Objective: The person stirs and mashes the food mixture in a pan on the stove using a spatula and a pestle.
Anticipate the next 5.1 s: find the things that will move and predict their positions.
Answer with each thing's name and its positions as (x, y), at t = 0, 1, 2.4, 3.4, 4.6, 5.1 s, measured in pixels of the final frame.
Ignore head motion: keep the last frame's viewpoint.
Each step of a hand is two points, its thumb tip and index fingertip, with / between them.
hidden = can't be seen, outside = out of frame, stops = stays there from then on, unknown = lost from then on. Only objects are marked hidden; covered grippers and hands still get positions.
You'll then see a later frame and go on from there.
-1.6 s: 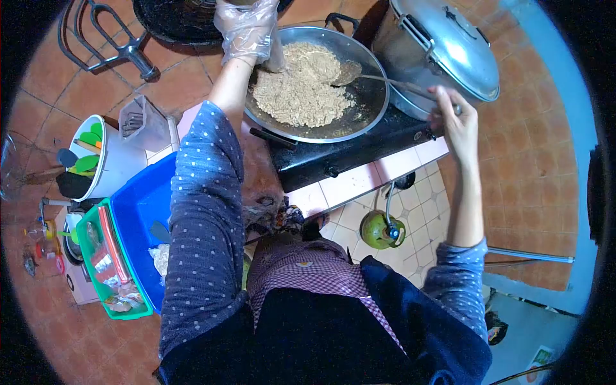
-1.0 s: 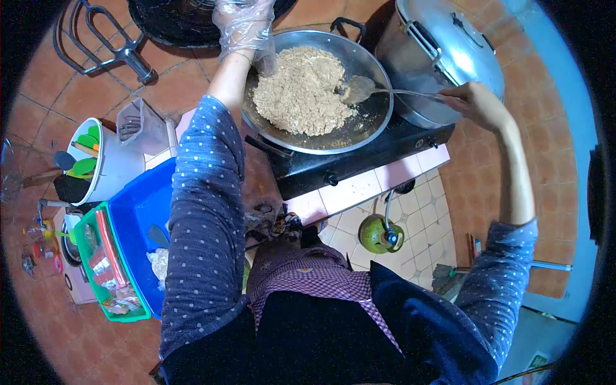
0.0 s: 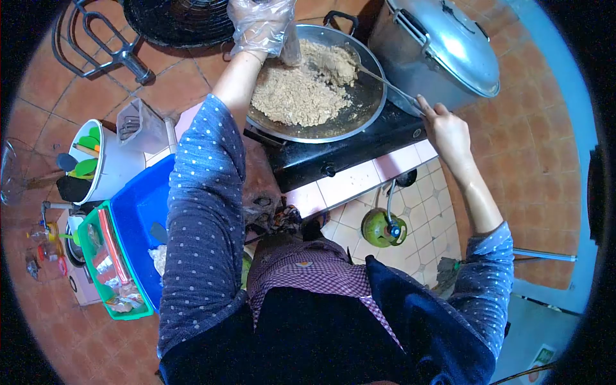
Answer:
long metal spatula: (383, 81) (375, 64) (366, 38) (356, 13) (388, 33) (389, 17)
plastic-wrapped wooden pestle: (281, 31) (314, 42) (294, 41) (299, 43) (310, 41) (311, 43)
left hand: outside outside (302, 1)/outside (316, 9)/(298, 3) (329, 3)/outside (326, 4)/outside
right hand: (430, 119)/(420, 97) (426, 19)/(407, 55) outside unknown

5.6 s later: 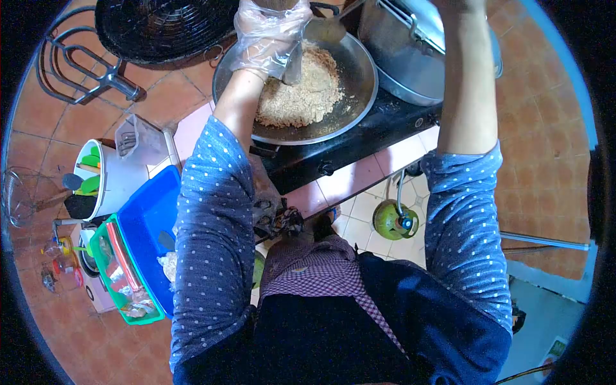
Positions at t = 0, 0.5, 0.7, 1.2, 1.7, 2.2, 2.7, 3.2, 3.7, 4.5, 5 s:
long metal spatula: (353, 6) (351, 7) (336, 30) (375, 35) (393, 58) (407, 42) (368, 20) (353, 13) (345, 14) (338, 25) (338, 32)
plastic-wrapped wooden pestle: (287, 43) (289, 41) (287, 43) (262, 35) (297, 40) (284, 35) (233, 43) (216, 72) (214, 76) (216, 73) (221, 73)
left hand: outside (303, 2)/outside outside outside outside outside outside (197, 16)/(176, 16) (195, 19)/(174, 18) (201, 16)/(172, 13) (209, 16)/(180, 13)

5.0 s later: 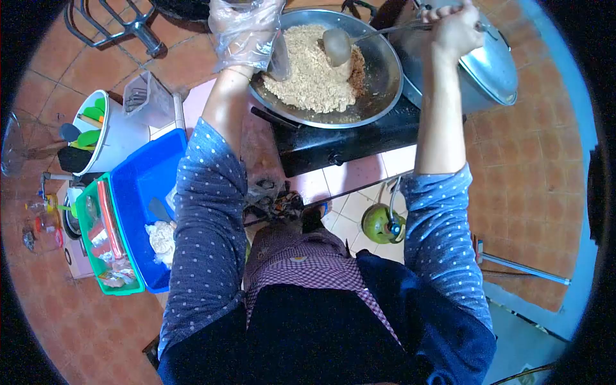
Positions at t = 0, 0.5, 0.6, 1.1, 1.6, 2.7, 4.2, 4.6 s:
long metal spatula: (385, 31) (381, 33) (388, 29) (372, 28) (372, 31) (381, 57) (381, 45) (411, 20)
right hand: (477, 4)/(463, 11) outside/(452, 14) outside/(460, 7) outside outside/(445, 4) (467, 62)/(446, 85) (465, 23)/(441, 41) (529, 32)/(517, 50)

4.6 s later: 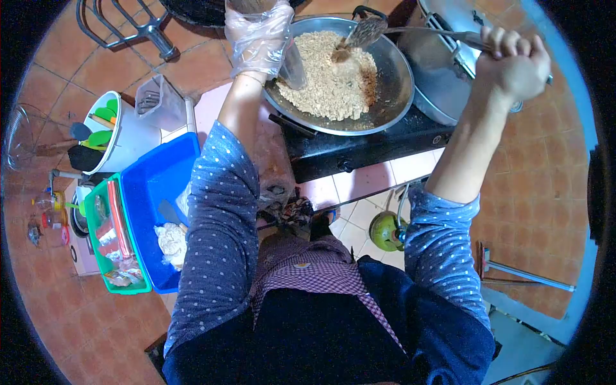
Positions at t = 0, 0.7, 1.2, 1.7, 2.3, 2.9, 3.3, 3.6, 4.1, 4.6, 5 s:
long metal spatula: (419, 29) (392, 45) (436, 71) (408, 74) (407, 64) (397, 61) (401, 59) (404, 53) (407, 53) (389, 49) (379, 37)
left hand: outside (282, 0)/outside outside outside outside outside unknown
right hand: (532, 38)/(520, 57) (465, 15)/(455, 33) (493, 16)/(496, 38) (487, 27)/(474, 43) (480, 10)/(471, 26) (462, 14)/(448, 23) (470, 11)/(458, 22) outside/(482, 15) outside/(472, 17) outside/(455, 19) outside

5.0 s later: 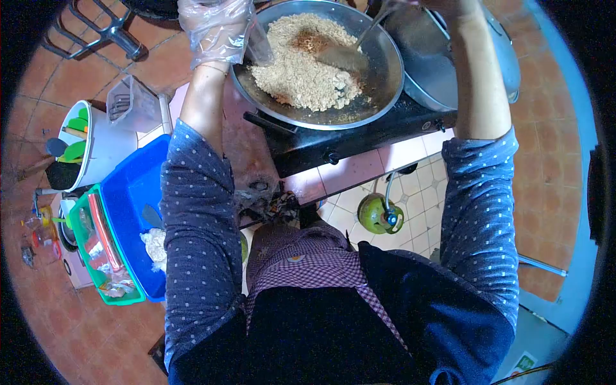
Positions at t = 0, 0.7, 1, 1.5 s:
long metal spatula: (372, 24) (355, 41) (350, 52) (383, 43)
right hand: outside outside outside/(388, 9) outside/(470, 9)

